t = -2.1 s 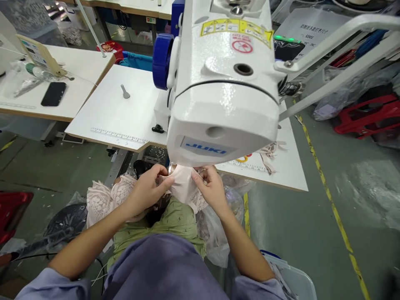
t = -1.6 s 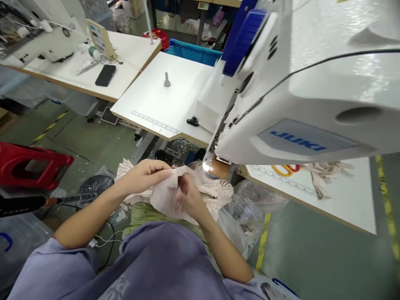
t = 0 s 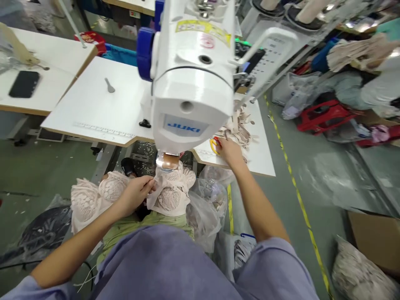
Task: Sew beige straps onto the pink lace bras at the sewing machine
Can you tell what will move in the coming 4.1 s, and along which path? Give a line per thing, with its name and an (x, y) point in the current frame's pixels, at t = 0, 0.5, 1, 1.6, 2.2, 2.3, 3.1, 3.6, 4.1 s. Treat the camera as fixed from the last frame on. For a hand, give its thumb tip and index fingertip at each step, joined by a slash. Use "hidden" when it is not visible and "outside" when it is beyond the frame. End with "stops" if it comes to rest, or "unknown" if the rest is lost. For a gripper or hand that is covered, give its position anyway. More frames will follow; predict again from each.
pink lace bra: (171, 192) (162, 193) (160, 194) (159, 194) (164, 193) (165, 192) (179, 193) (180, 171) (180, 171)
red and yellow scissors: (216, 144) (177, 199) (177, 199) (167, 195) (203, 176) (212, 157) (222, 145) stops
left hand: (155, 180)/(154, 190) (153, 177)/(156, 185) (151, 176)/(149, 187) (151, 177)/(151, 187) (145, 174)/(150, 173) (147, 174)/(152, 174) (174, 174)/(172, 187) (166, 167)/(168, 162) (166, 166)/(166, 164)
right hand: (220, 144)/(221, 142) (177, 209)/(179, 195) (177, 206)/(178, 194) (167, 202)/(168, 190) (201, 177)/(204, 172) (210, 161)/(213, 156) (185, 167)/(185, 169) (180, 151)/(179, 152) (179, 149)/(176, 148)

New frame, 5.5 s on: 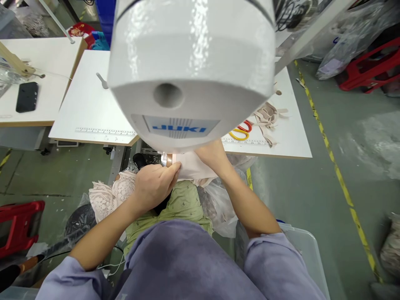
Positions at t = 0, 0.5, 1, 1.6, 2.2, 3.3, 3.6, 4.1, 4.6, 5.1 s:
pink lace bra: (193, 167) (187, 173) (185, 192) (181, 195) (193, 188) (180, 218) (168, 221) (171, 217) (185, 202) (176, 191)
beige strap: hidden hidden hidden hidden hidden (198, 193) (196, 178) (192, 184) (187, 188) (180, 164)
left hand: (176, 170)/(178, 166) (165, 171)/(171, 166) (178, 199)/(177, 199) (176, 205)/(173, 203) unknown
right hand: (186, 138)/(187, 139) (192, 145)/(187, 148) (185, 211)/(179, 215) (188, 213)/(181, 214) (198, 206)/(204, 212) (207, 186)/(209, 187) (223, 159)/(204, 171) (201, 176)/(199, 182) (182, 193)/(179, 197) (189, 148)/(190, 148)

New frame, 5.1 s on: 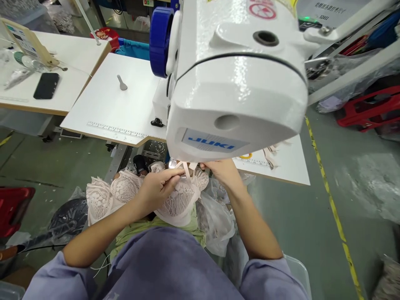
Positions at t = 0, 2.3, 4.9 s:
pink lace bra: (180, 197) (187, 189) (193, 182)
left hand: (177, 177)/(185, 172) (182, 173)/(186, 171) (179, 180)/(177, 165)
right hand: (198, 157)/(198, 157) (191, 147)/(195, 152) (201, 147)/(198, 144)

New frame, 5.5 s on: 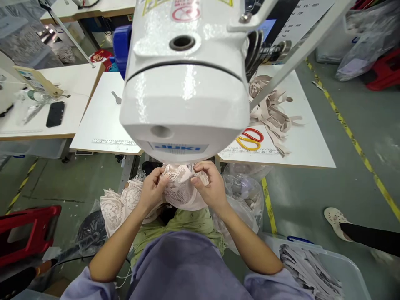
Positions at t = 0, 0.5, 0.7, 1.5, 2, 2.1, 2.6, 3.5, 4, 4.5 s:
pink lace bra: (181, 187) (182, 187) (183, 187) (175, 205) (172, 203) (171, 203) (180, 193) (179, 191) (176, 191) (173, 195)
beige strap: hidden hidden hidden (117, 182) (126, 198) (124, 186) (133, 185) (149, 184) (162, 198) (170, 198)
left hand: (168, 174)/(170, 175) (168, 181)/(168, 183) (168, 180)/(168, 182) (72, 157)/(77, 164) (101, 174)/(112, 180) (121, 183)/(130, 189) (168, 206)/(164, 217) (165, 199)/(167, 208) (166, 200)/(170, 211) (169, 201)/(171, 200)
right hand: (192, 176)/(196, 171) (191, 182)/(196, 170) (194, 186)/(195, 174) (203, 217)/(202, 221) (193, 202)/(194, 201) (181, 205)/(180, 203) (168, 207)/(169, 206) (172, 204)/(174, 199) (194, 199)/(195, 201) (175, 203)/(171, 201)

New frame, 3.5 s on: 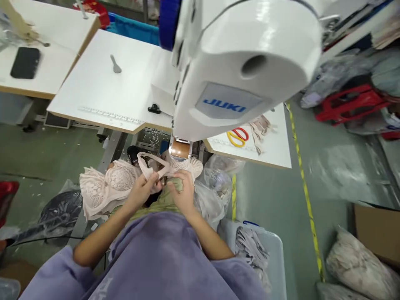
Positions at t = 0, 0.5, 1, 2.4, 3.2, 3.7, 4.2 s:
pink lace bra: (175, 170) (173, 169) (171, 172) (177, 170) (180, 170) (177, 169) (168, 153)
beige strap: (145, 160) (159, 174) (167, 175) (175, 178) (178, 177) (182, 171) hidden
left hand: (161, 176)/(160, 186) (164, 175)/(165, 187) (167, 176)/(167, 177) (171, 178)/(168, 180) (178, 179)/(170, 182) (178, 173)/(172, 174) (172, 185)/(174, 150)
right hand: (167, 181)/(168, 177) (188, 178)/(188, 181) (172, 179)/(167, 178) (182, 182)/(184, 180) (178, 180)/(177, 181) (181, 176)/(179, 178) (193, 152)/(196, 157)

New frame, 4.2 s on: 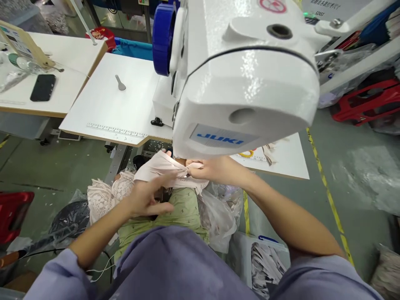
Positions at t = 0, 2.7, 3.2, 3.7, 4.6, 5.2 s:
pink lace bra: (170, 172) (173, 169) (174, 172) (177, 170) (195, 184) (186, 188)
left hand: (175, 206)/(176, 168) (183, 181)/(181, 166) (184, 182)/(180, 163) (182, 183)/(183, 161) (196, 232)/(210, 212) (177, 192)/(173, 203)

